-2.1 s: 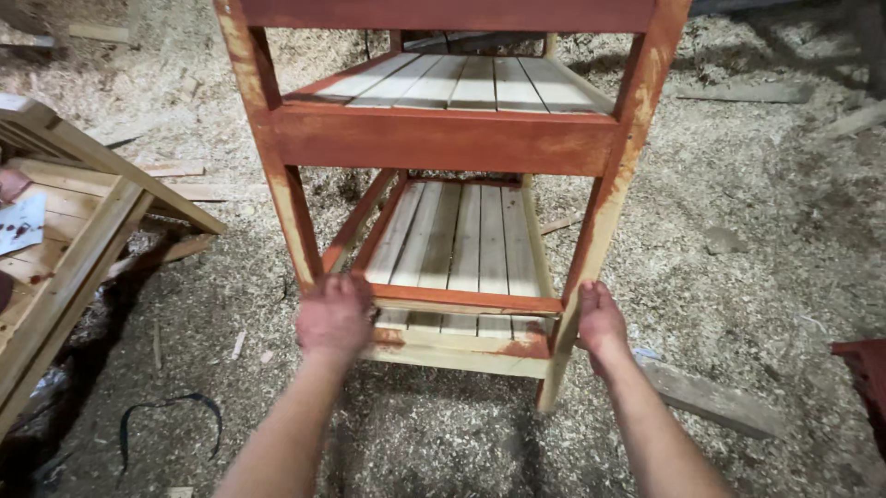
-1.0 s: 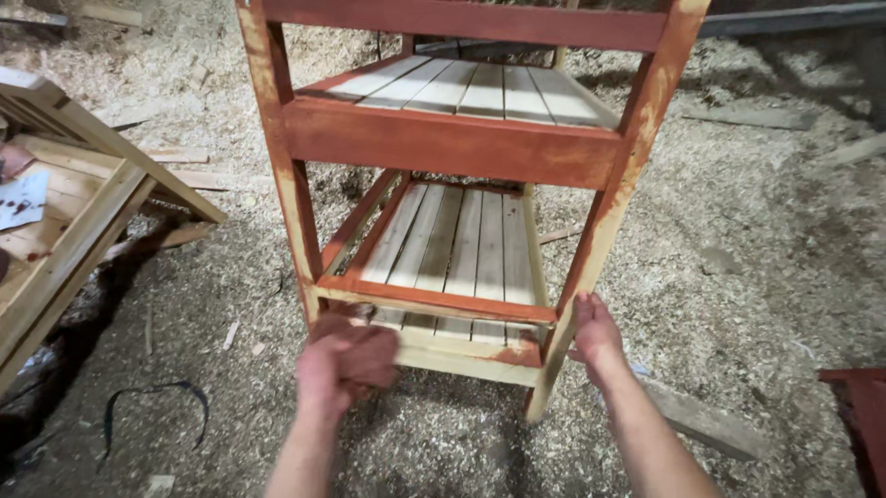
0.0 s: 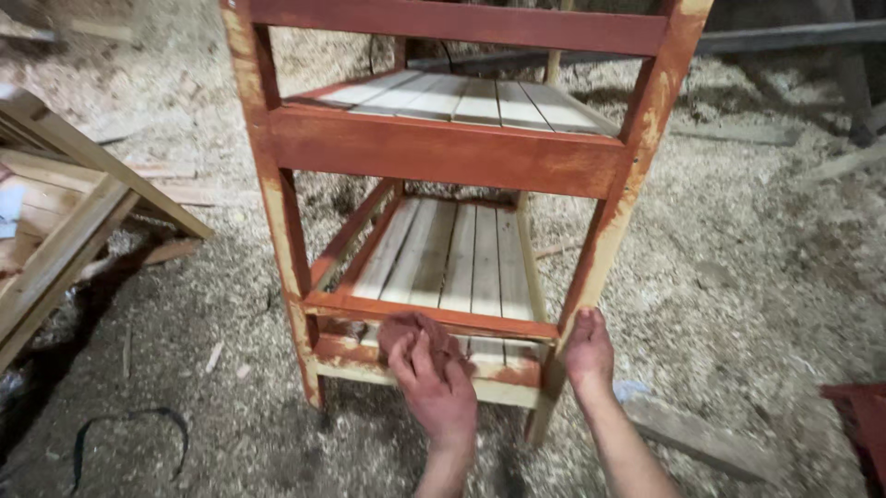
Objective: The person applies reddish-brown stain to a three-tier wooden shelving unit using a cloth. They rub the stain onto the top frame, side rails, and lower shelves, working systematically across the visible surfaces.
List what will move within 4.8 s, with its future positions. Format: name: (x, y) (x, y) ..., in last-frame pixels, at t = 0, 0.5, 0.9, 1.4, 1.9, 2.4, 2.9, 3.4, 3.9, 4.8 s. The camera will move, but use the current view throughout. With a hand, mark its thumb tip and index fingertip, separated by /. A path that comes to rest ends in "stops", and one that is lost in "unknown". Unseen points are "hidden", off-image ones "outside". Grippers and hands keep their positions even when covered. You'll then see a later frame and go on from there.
reddish-brown stained cloth: (419, 342) (434, 290) (345, 300) (283, 282) (414, 300) (310, 301) (524, 311) (365, 310) (409, 298) (373, 304)
left hand: (452, 358)/(430, 330) (469, 304)/(450, 278) (357, 274)/(329, 263) (301, 254)/(272, 264) (436, 270)/(415, 267) (333, 270)/(297, 279) (543, 304)/(531, 300) (392, 276)/(363, 283) (435, 275)/(408, 281) (394, 277)/(368, 281)
right hand: (584, 307)/(585, 306) (593, 281)/(581, 282) (596, 271)/(584, 268) (597, 264)/(583, 268) (597, 267)/(584, 269) (587, 294)/(575, 277) (588, 298)/(569, 287) (583, 301)/(571, 280) stops

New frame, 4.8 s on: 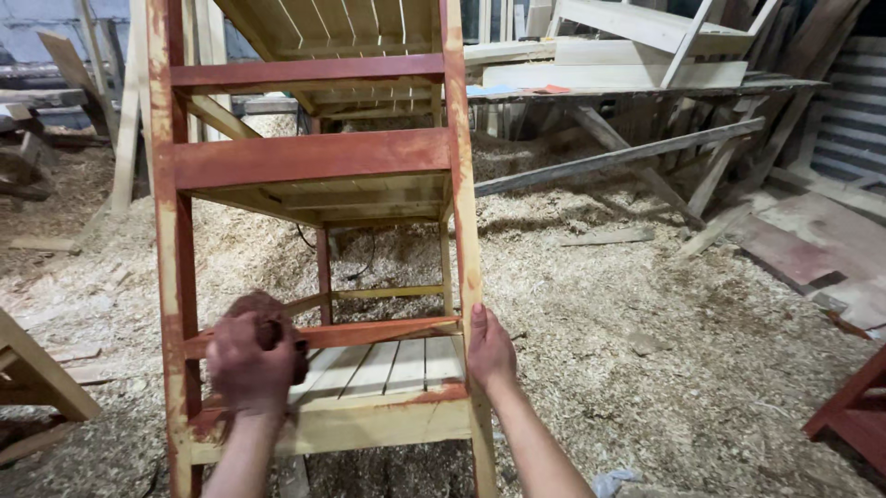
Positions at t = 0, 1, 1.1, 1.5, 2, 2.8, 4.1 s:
reddish-brown stained cloth: (264, 329) (383, 308) (394, 307) (448, 305) (417, 315) (433, 313) (429, 312)
left hand: (288, 297)/(259, 302) (423, 287)/(388, 282) (434, 287)/(408, 285) (466, 338)/(452, 284) (431, 341)/(429, 294) (452, 329)/(441, 289) (461, 330)/(446, 294)
right hand: (475, 292)/(469, 298) (474, 282)/(461, 288) (475, 282)/(458, 289) (475, 281)/(452, 294) (472, 283)/(451, 299) (473, 284)/(456, 296) (472, 281)/(455, 304)

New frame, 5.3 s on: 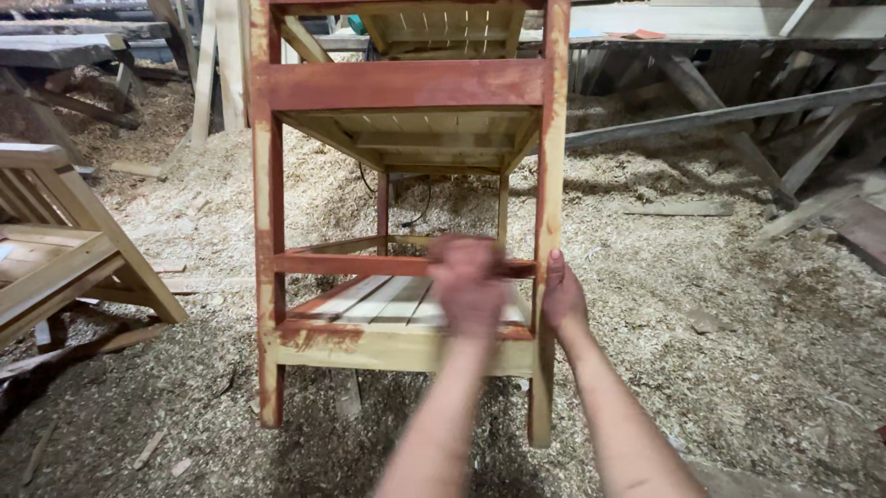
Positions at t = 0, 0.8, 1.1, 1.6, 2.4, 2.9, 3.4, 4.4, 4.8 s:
reddish-brown stained cloth: (467, 259) (312, 271) (458, 259) (328, 273) (420, 371) (422, 361) (456, 368) (311, 368) (507, 365)
left hand: (492, 245)/(490, 237) (324, 254)/(309, 231) (479, 254)/(487, 230) (346, 262)/(347, 242) (439, 333)/(442, 329) (444, 335)/(434, 338) (480, 339)/(472, 344) (351, 340)/(349, 336) (533, 365)/(522, 355)
right hand: (552, 231)/(535, 250) (555, 238)/(545, 265) (555, 232)/(542, 258) (555, 230)/(548, 258) (549, 280)/(547, 280) (554, 278)/(547, 296) (561, 270)/(548, 294) stops

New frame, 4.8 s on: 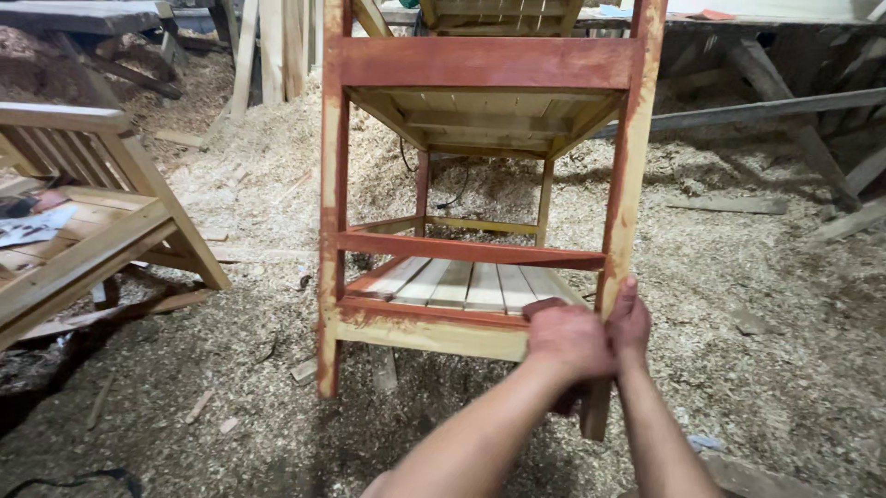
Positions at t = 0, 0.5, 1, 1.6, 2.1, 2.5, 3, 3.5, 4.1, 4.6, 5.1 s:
reddish-brown stained cloth: (562, 354) (368, 322) (335, 304) (564, 329) (443, 330) (492, 329) (535, 322) (436, 336) (539, 335) (459, 330) (537, 336)
left hand: (591, 357)/(578, 346) (389, 327)/(395, 300) (357, 284)/(326, 288) (614, 339)/(592, 323) (484, 312)/(475, 308) (523, 322)/(525, 319) (583, 317)/(584, 312) (484, 314)/(481, 310) (580, 324)/(569, 319) (504, 312)/(495, 309) (571, 320)/(563, 318)
right hand: (631, 255)/(606, 285) (629, 256)/(613, 292) (633, 268)/(607, 291) (639, 264)/(604, 288) (631, 271)/(606, 296) stops

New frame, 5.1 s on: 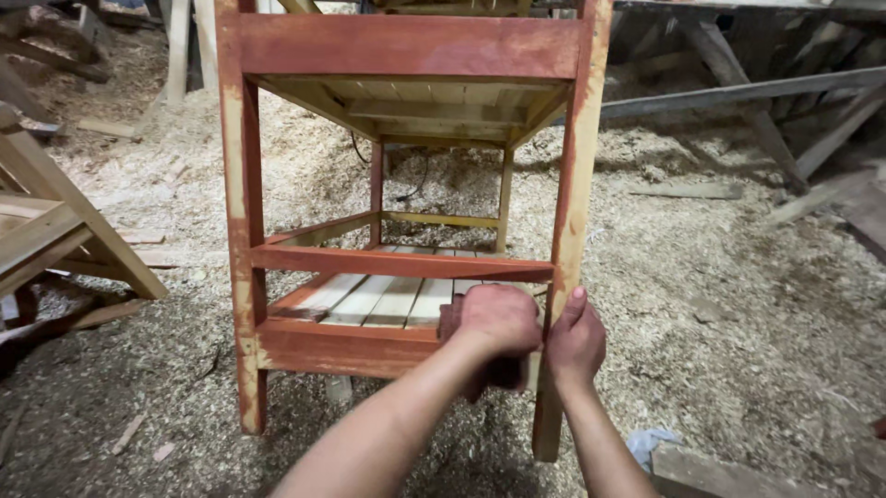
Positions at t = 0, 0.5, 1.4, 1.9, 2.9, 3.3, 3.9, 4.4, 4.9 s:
reddish-brown stained cloth: (487, 349) (336, 340) (481, 347) (290, 346) (396, 348) (470, 352) (236, 369) (347, 376) (307, 366)
left hand: (522, 331)/(514, 327) (375, 307)/(368, 302) (512, 344)/(513, 338) (318, 298)/(317, 299) (426, 314)/(410, 326) (495, 348)/(496, 336) (209, 319)/(198, 325) (345, 350)/(310, 347) (272, 324)/(250, 332)
right hand: (578, 279)/(562, 297) (577, 274)/(560, 302) (576, 262)/(562, 292) (578, 264)/(562, 295) (578, 266)/(558, 292) (583, 266)/(558, 288) (582, 265)/(563, 284) (583, 269)/(565, 274) (569, 291)/(563, 311)

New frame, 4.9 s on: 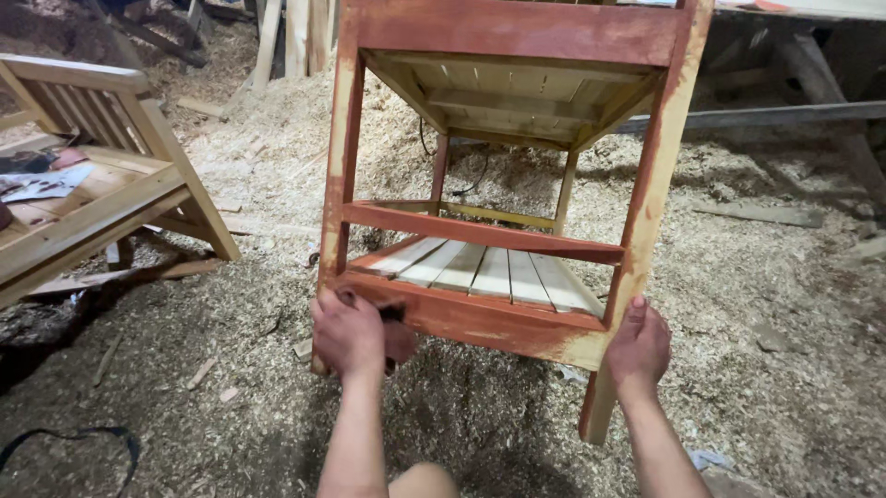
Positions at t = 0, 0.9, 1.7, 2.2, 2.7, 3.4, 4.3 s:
reddish-brown stained cloth: (377, 329) (324, 290) (331, 297) (426, 323) (374, 319) (452, 329) (336, 304)
left hand: (350, 286)/(331, 291) (314, 257)/(284, 254) (363, 288)/(339, 282) (450, 320)/(442, 318) (393, 291)/(376, 292) (485, 319)/(462, 309) (377, 313)/(369, 295)
right hand: (638, 287)/(627, 309) (645, 289)/(631, 313) (654, 295)/(640, 317) (655, 296)/(640, 310) (647, 287)/(628, 307) (646, 289)/(610, 294) (648, 290)/(622, 291)

